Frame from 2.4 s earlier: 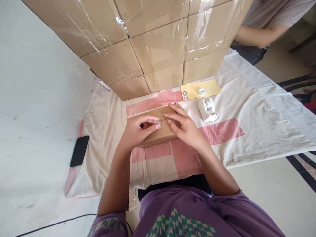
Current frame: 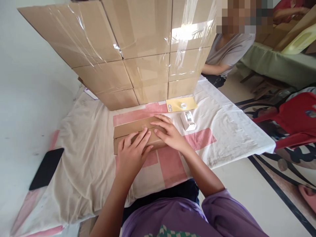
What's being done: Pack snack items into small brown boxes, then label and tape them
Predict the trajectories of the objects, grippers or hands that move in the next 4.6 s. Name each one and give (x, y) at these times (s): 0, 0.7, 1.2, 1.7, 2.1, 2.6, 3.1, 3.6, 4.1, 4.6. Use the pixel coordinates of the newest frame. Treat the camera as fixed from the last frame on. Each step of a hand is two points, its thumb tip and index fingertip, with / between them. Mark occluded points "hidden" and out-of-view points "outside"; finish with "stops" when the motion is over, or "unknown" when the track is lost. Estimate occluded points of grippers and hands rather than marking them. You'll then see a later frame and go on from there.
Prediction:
piece of clear tape: (145, 128) (142, 132) (142, 132) (142, 132) (139, 133) (139, 133) (142, 131) hidden hidden hidden
left hand: (151, 145)/(151, 131) (143, 150)/(144, 140) (144, 150)/(144, 141) (145, 151)/(145, 140) (138, 133)/(138, 125) (138, 132)/(140, 132) (141, 131)/(141, 126) (148, 151)/(145, 131) (150, 149)/(144, 133) (149, 149)/(148, 137)
right hand: (157, 128)/(151, 123) (171, 110)/(166, 107) (170, 108)/(167, 106) (169, 106)/(168, 105) (156, 108)/(151, 107) (158, 134)/(150, 123) (160, 132)/(150, 125) (160, 132)/(154, 117) (159, 132)/(153, 119) (159, 129)/(153, 121)

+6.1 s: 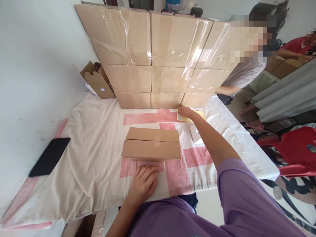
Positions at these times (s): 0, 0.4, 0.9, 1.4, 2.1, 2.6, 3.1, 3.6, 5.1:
small white label sticker: hidden hidden hidden (179, 112) (189, 114) (185, 139) (178, 148) (177, 151) (173, 152)
left hand: (154, 175)/(159, 175) (154, 174)/(159, 174) (154, 174)/(159, 174) (153, 173)/(159, 173) (153, 174)/(157, 173) (155, 168)/(158, 169) (175, 157)/(173, 148) (172, 158)/(171, 151) (173, 154)/(168, 149)
right hand: (177, 114)/(178, 113) (177, 114)/(178, 113) (177, 114)/(178, 113) (177, 113)/(178, 112) (186, 112)/(189, 114) (188, 138)/(189, 134) (180, 150)/(180, 142) (180, 152)/(178, 145) (175, 152)/(174, 139)

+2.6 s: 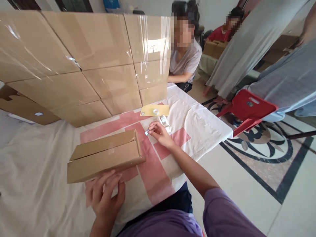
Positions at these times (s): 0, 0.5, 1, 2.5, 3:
small brown cardboard box with snacks: (106, 157) (110, 150) (111, 148) (110, 149) (153, 123)
small white label sticker: (147, 133) (142, 144) (142, 148) (140, 150) hidden
left hand: (119, 176)/(120, 176) (141, 155)/(131, 147) (139, 157)/(130, 151) (141, 153)/(128, 150) (177, 144)/(178, 140)
right hand: (148, 132)/(151, 127) (143, 146)/(141, 138) (142, 149)/(140, 142) (139, 151)/(137, 138) (182, 142)/(185, 126)

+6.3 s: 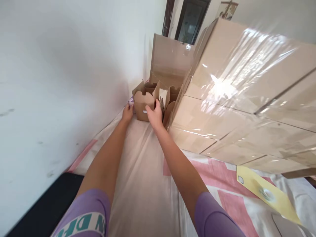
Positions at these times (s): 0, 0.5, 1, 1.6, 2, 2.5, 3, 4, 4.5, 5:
small brown cardboard box with white label: (146, 102) (117, 158) outside hidden hidden hidden hidden hidden hidden hidden
purple soft packet: (131, 102) (156, 136) (209, 209) hidden hidden hidden hidden outside outside outside
right hand: (145, 104)/(157, 97) (113, 187)/(111, 164) unknown

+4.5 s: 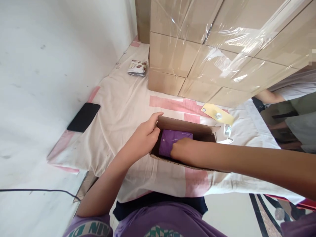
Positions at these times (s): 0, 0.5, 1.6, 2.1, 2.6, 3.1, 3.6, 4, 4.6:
small brown cardboard box with white label: (184, 144) (186, 140) (193, 134) (191, 136) (186, 129) stops
left hand: (156, 128)/(164, 113) (165, 129)/(161, 112) (186, 151)/(196, 133) (188, 152)/(200, 135) (240, 159)/(254, 147) (226, 145)/(226, 123) (228, 144)/(227, 123) (230, 142)/(226, 123) (226, 135)/(230, 127)
right hand: (182, 154)/(182, 163) (261, 173)/(223, 150) (211, 141)/(212, 126) (226, 135)/(236, 141) unknown

